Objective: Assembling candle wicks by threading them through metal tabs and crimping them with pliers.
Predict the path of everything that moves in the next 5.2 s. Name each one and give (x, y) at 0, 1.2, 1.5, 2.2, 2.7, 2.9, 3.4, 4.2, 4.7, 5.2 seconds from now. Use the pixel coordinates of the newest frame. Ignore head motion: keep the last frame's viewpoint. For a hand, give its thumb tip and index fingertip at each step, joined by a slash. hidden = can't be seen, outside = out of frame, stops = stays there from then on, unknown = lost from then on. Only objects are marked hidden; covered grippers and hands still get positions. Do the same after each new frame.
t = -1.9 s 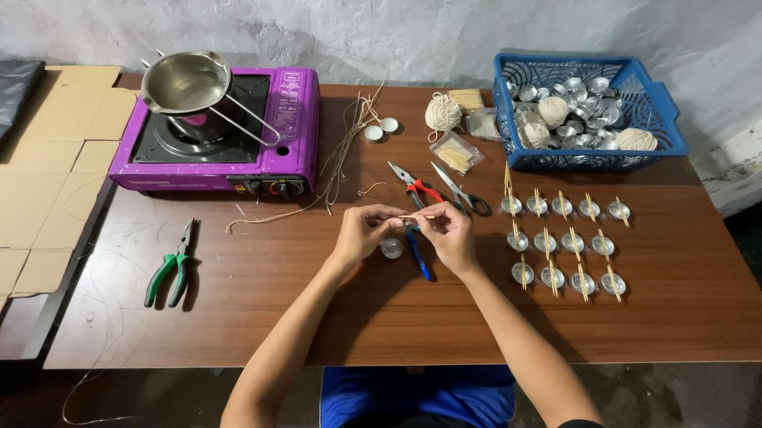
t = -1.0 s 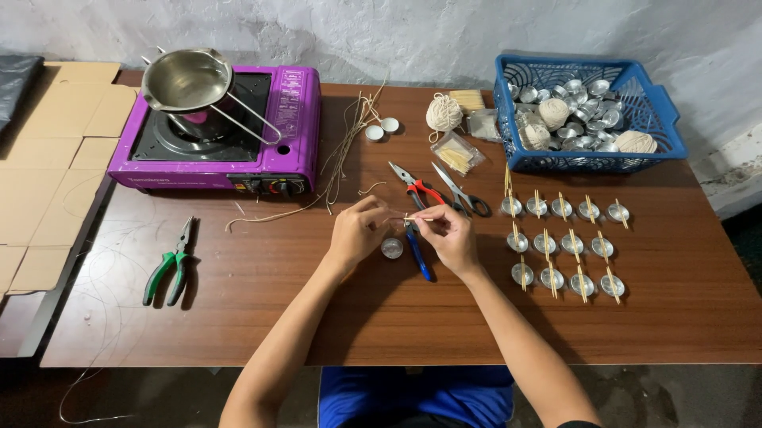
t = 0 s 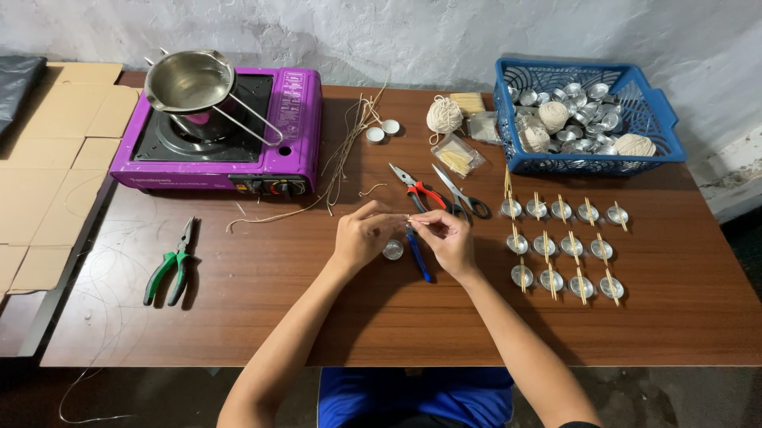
toothpick pair with wick: (407, 218) (413, 219) (414, 219) (413, 221) (414, 224) (413, 224) (411, 224) (402, 232) (400, 244) (395, 248)
blue-handled cutting pliers: (420, 252) (420, 252) (420, 252) (420, 252) (420, 252) (420, 252) (420, 252) (420, 252) (416, 237) (425, 242)
left hand: (393, 221)/(403, 220) (409, 220)/(411, 216) (410, 224)/(411, 218) (408, 224)/(407, 222) (410, 228)/(410, 228) (411, 228)/(406, 230) (406, 228)/(400, 230) (396, 223)/(397, 224) (396, 234)/(395, 221) (398, 241)/(391, 225)
right hand: (411, 223)/(414, 220) (416, 217)/(417, 213) (417, 218)/(418, 214) (415, 219)/(415, 214) (418, 226)/(416, 223) (416, 226)/(414, 222) (414, 225)/(410, 221) (410, 239)/(411, 232) (402, 256)/(411, 248) (395, 266)/(404, 256)

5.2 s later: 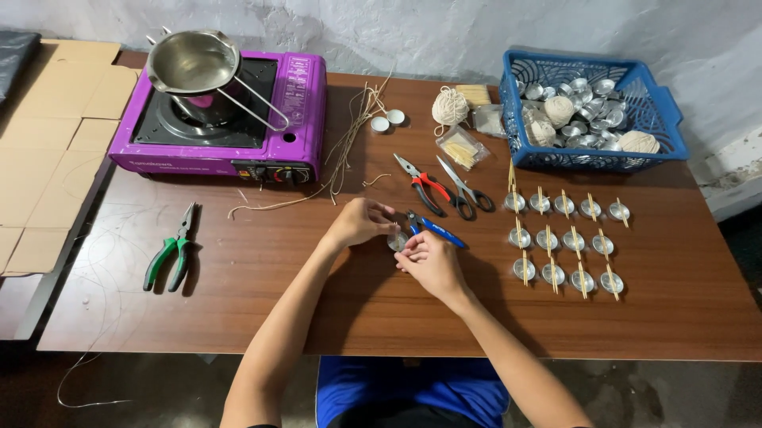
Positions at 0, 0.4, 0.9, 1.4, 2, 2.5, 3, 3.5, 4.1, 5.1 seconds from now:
aluminum tealight cup: (396, 240) (398, 237) (400, 238) (399, 239) (400, 242) (401, 240) (433, 240) (616, 236) (648, 248) (632, 249)
toothpick pair with wick: (398, 240) (398, 239) (399, 240) (399, 242) (400, 244) (400, 241) (431, 241) (608, 238) (645, 250) (633, 250)
blue-handled cutting pliers: (429, 231) (429, 231) (429, 231) (429, 231) (429, 231) (429, 231) (429, 231) (429, 231) (429, 231) (445, 231)
left hand: (401, 232)/(393, 216) (401, 234)/(396, 215) (402, 233)/(396, 213) (401, 233)/(396, 216) (403, 233)/(398, 216) (402, 218)/(392, 211) (402, 208)/(402, 205) (453, 248)/(455, 237) (458, 243)/(459, 237) (477, 237)/(474, 231)
right hand: (398, 258)/(406, 248) (399, 260)/(408, 247) (400, 259)/(408, 242) (402, 263)/(408, 243) (405, 260)/(406, 223) (406, 258)/(407, 224) (441, 256)/(442, 221) (617, 252)/(630, 216) (654, 263)/(674, 227) (651, 172)/(654, 156)

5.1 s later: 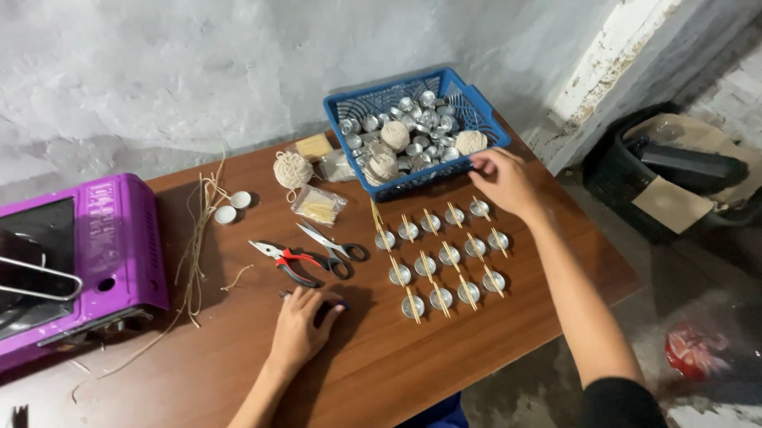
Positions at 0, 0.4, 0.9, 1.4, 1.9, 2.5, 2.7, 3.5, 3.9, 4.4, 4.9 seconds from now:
aluminum tealight cup: hidden hidden hidden (340, 139) (260, 326) (261, 349) stops
blue-handled cutting pliers: (319, 304) (321, 307) (320, 303) (314, 302) (268, 348) stops
clear plastic bag of toothpicks: (318, 206) (318, 206) (318, 206) (318, 206) (318, 206) (318, 206) (318, 206) (318, 206) (317, 209) (303, 216) (302, 217)
short curved piece of string: (237, 278) (237, 278) (237, 278) (237, 278) (237, 278) (233, 276) (232, 276) (235, 295) (229, 303) stops
left hand: (341, 307)/(338, 301) (337, 306)/(334, 303) (332, 301)/(331, 301) (327, 299)/(317, 299) (266, 342)/(239, 309) (236, 280)/(223, 286) (231, 284)/(225, 282) (248, 300)/(238, 302) stops
right hand: (473, 177)/(470, 163) (367, 125)/(365, 125) (361, 120)/(357, 126) (345, 133)/(340, 129) (272, 313)/(269, 305) (307, 287)/(311, 278) (323, 280)/(325, 272) (348, 235)/(346, 226) (342, 225)/(336, 215) (317, 238)/(322, 225) (321, 232)/(328, 227)

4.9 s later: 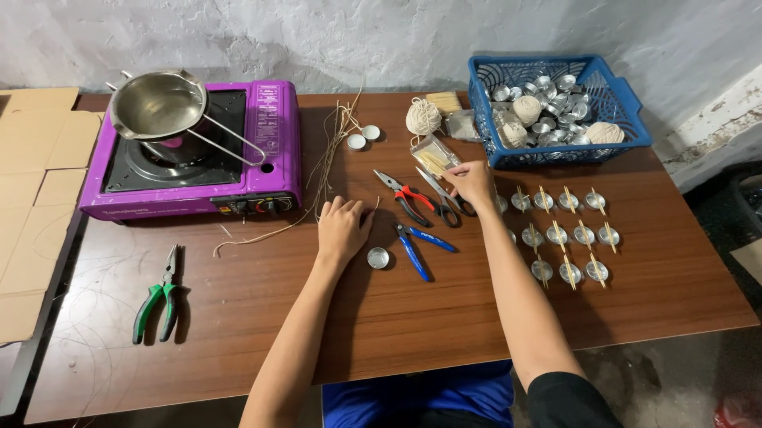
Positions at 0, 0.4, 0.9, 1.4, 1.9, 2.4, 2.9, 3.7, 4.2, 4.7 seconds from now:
pair of wooden toothpicks: hidden (440, 169) (438, 169) (441, 169) (455, 180) (403, 220) (404, 215) (351, 247) stops
left hand: (372, 216)/(362, 216) (371, 217)/(362, 216) (372, 217)/(362, 216) (371, 216)/(363, 216) (372, 215)/(362, 214) (396, 207)/(394, 203) (398, 208)/(395, 205) (347, 246)/(352, 239) (336, 226)/(333, 216) (327, 212)/(329, 206)
right hand: (444, 175)/(448, 173) (445, 178)/(448, 173) (447, 176)/(451, 171) (446, 177)/(449, 173) (462, 189)/(466, 187) (410, 223)/(411, 224) (406, 216)/(405, 210) (409, 226)/(407, 216) stops

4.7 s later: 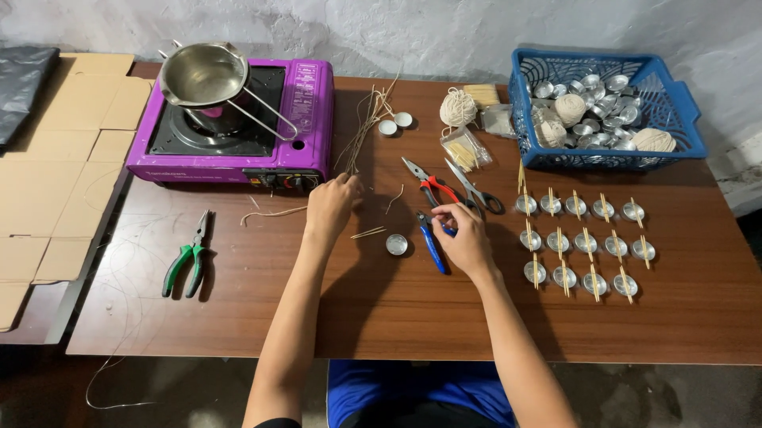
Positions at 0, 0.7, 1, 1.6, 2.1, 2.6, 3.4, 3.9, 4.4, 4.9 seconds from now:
short wick with metal tab: hidden (374, 190) (414, 204) (415, 207) (419, 208) (429, 199) (400, 188) (417, 188) stops
left hand: (352, 196)/(353, 191) (378, 195)/(372, 192) (409, 209)/(410, 204) (401, 224)/(397, 211) (394, 215)/(386, 220) (399, 206)/(396, 191) (401, 187)/(399, 183) (411, 192)/(408, 192) stops
right hand: (434, 222)/(432, 212) (436, 233)/(443, 222) (423, 212)/(422, 194) (426, 206)/(425, 207) (424, 209)/(423, 212) (433, 201)/(432, 202) (432, 260)/(457, 233) (439, 237)/(431, 239) stops

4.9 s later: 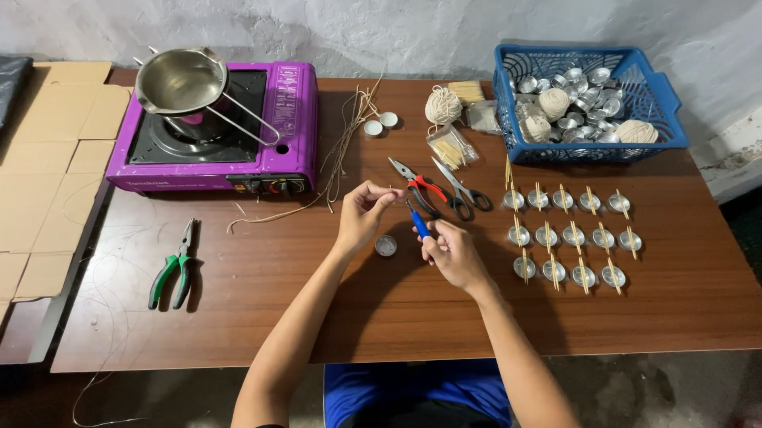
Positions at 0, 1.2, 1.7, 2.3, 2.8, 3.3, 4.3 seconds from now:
blue-handled cutting pliers: (420, 225) (423, 228) (421, 235) (421, 242) (438, 248) (446, 257) (461, 279)
left hand: (398, 194)/(395, 192) (405, 196)/(402, 197) (361, 203)/(358, 201) (404, 227)/(403, 221) (400, 222)/(400, 215) (403, 222)/(396, 213) (391, 224)/(387, 214)
right hand: (422, 237)/(418, 235) (424, 225)/(415, 251) (419, 246)/(431, 233) (420, 252)/(432, 231) (435, 261)/(450, 239) (439, 271)/(458, 244) (420, 238)/(417, 241)

